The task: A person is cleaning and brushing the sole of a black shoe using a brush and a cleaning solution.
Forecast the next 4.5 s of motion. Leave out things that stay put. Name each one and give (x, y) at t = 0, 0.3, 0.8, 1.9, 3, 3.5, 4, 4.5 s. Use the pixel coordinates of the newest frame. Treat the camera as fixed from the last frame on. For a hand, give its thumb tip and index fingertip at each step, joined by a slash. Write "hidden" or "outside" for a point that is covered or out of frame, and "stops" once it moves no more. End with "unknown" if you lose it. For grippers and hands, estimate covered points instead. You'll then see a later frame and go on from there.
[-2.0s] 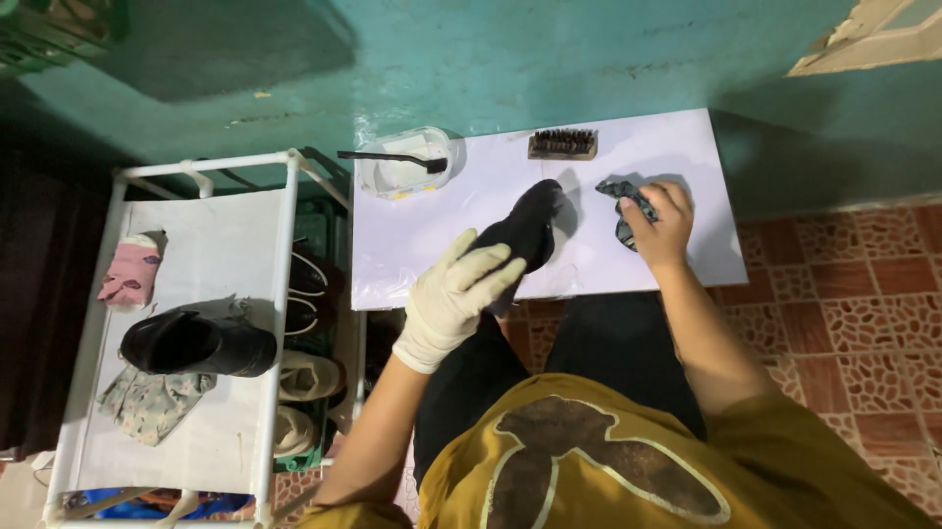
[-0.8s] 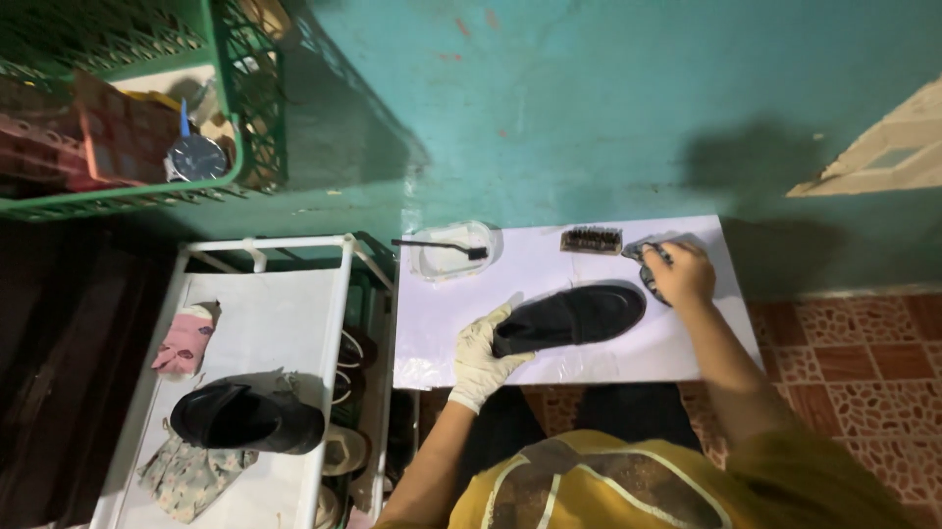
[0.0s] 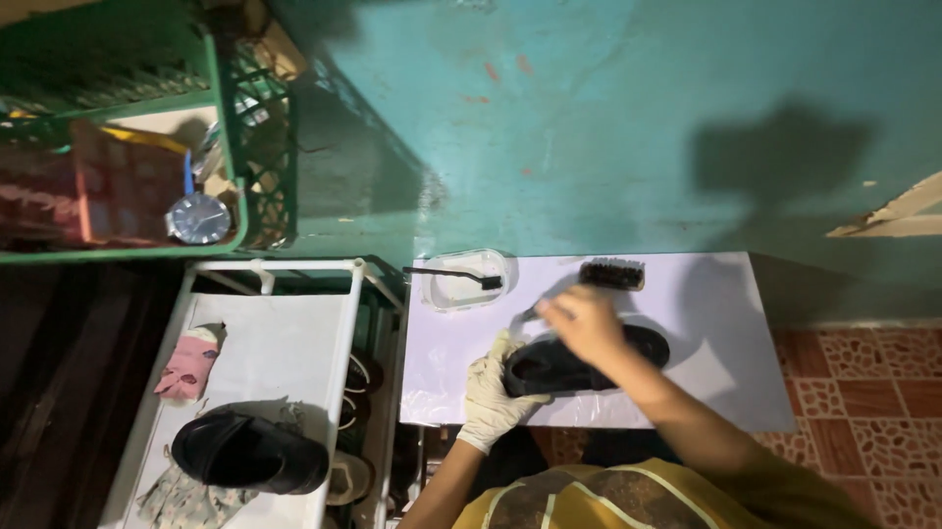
black loafer shoe: (574, 364) (592, 353) (586, 361) (562, 357) (569, 363) (567, 358) (554, 344) (549, 330)
dark floral cloth: (552, 306) (552, 336) (565, 328) (612, 330) (685, 292) stops
wooden scrub brush: (611, 275) (611, 275) (611, 275) (611, 275) (600, 277) (674, 290) (679, 307) (682, 314)
left hand: (549, 403)/(509, 327) (546, 397)/(474, 327) (536, 394)/(476, 322) (523, 393)/(495, 348) (546, 419)/(510, 374) (533, 425)/(504, 350) (514, 377)/(482, 329) (515, 384)/(493, 347)
right hand: (540, 306)/(558, 323) (511, 388)/(510, 345) (518, 339)/(525, 328) (601, 325)/(612, 320) (615, 299)/(624, 274) (705, 294)/(694, 294) (721, 303)/(698, 296) (704, 310)/(708, 306)

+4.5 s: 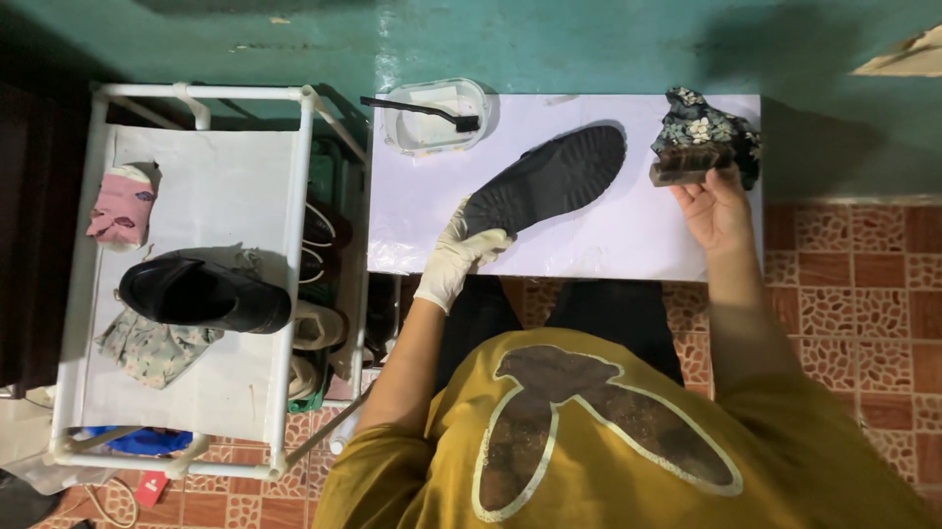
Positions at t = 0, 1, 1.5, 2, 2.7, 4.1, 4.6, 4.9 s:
black loafer shoe: (545, 181) (530, 198) stops
wooden scrub brush: (692, 165) (492, 108) (433, 112) (422, 121) (402, 124) stops
left hand: (505, 239)/(480, 201) (493, 244)/(473, 186) (494, 231)/(470, 184) (500, 239)/(473, 174) stops
right hand: (715, 161)/(722, 156) (494, 97)/(480, 73) (423, 112)/(410, 79) (435, 123)/(407, 114) (418, 127)/(390, 113) stops

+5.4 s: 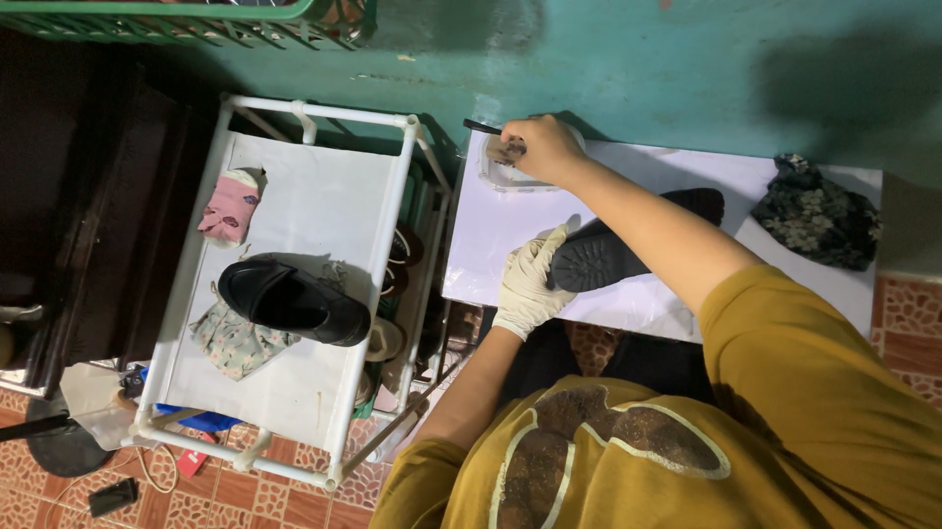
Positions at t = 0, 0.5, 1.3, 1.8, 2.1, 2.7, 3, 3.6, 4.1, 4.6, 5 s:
black loafer shoe: (621, 245) (620, 246) (641, 235) stops
right hand: (521, 160)/(503, 142) (522, 161)/(503, 142) (507, 170)/(490, 153) (510, 170)/(493, 154) (507, 173)/(489, 161) (504, 174)/(490, 162) (508, 179)/(492, 148) stops

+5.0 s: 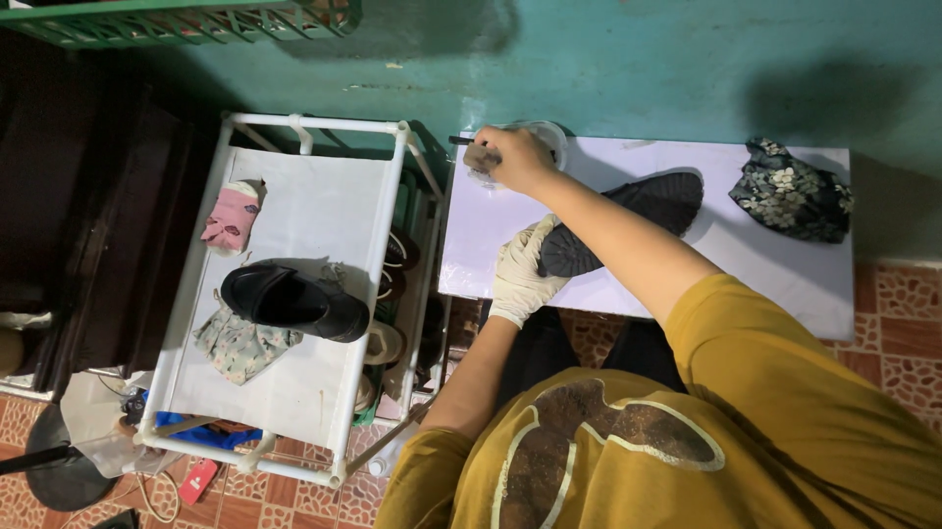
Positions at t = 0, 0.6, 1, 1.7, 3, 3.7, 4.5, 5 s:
wooden scrub brush: (483, 157) (485, 154) (483, 158) (483, 157) (482, 152) (482, 155) (486, 160) (587, 222)
right hand: (494, 168)/(475, 145) (495, 171)/(478, 150) (492, 175)/(481, 159) (490, 177)/(482, 161) (489, 166)/(478, 156) (494, 169)/(480, 157) (493, 171)/(484, 159) (594, 235)/(583, 214)

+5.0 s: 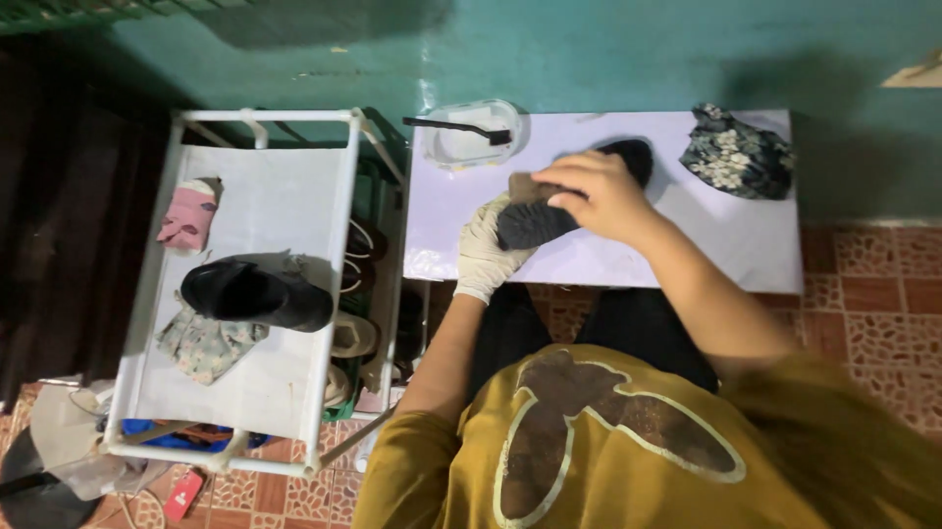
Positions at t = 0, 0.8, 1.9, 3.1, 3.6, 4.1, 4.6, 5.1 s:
black loafer shoe: (574, 198) (591, 196) (592, 208) (597, 203) (594, 200) (593, 205) (584, 205) (592, 206)
wooden scrub brush: (539, 187) (569, 220) (577, 225) (571, 223) (571, 219) (574, 224) (575, 222) (587, 219)
left hand: (540, 243)/(511, 194) (566, 247)/(548, 225) (576, 269)/(552, 215) (566, 265)/(568, 216) (565, 262)/(566, 211) (566, 266)/(569, 215) (555, 273)/(522, 217) (572, 282)/(554, 207)
right hand: (547, 199)/(533, 179) (570, 260)/(556, 228) (546, 254)/(563, 222) (568, 329)/(580, 327) (549, 365)/(557, 365) (572, 345)/(557, 314) (547, 253)/(574, 215) (562, 251)/(588, 206)

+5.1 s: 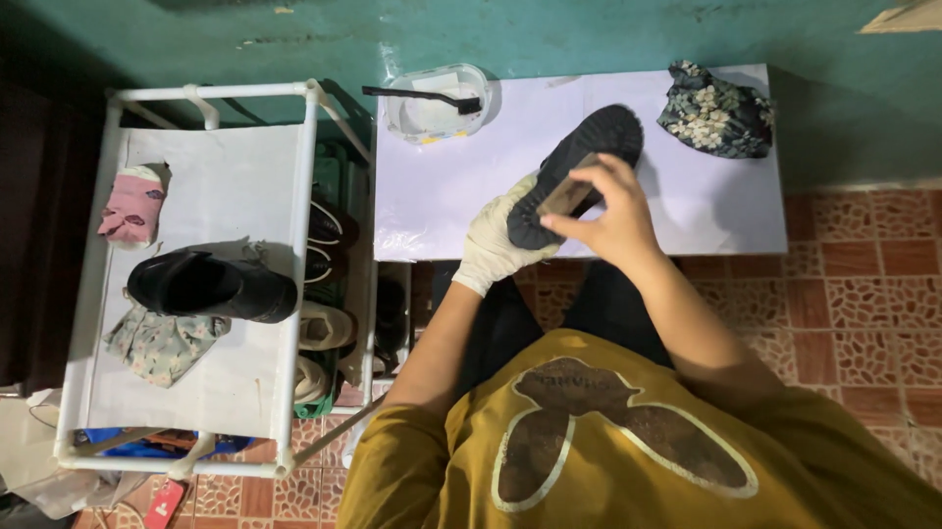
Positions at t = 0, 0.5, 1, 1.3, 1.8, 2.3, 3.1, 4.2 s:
wooden scrub brush: (571, 188) (538, 194) (578, 175) (577, 194) (572, 217) (580, 199) (573, 203) (573, 175)
right hand: (546, 224)/(572, 174) (511, 236)/(533, 190) (553, 201)/(581, 164) (552, 222)/(579, 181) (544, 255)/(571, 209) (548, 230)/(582, 189) (542, 239)/(574, 181) (544, 206)/(563, 145)

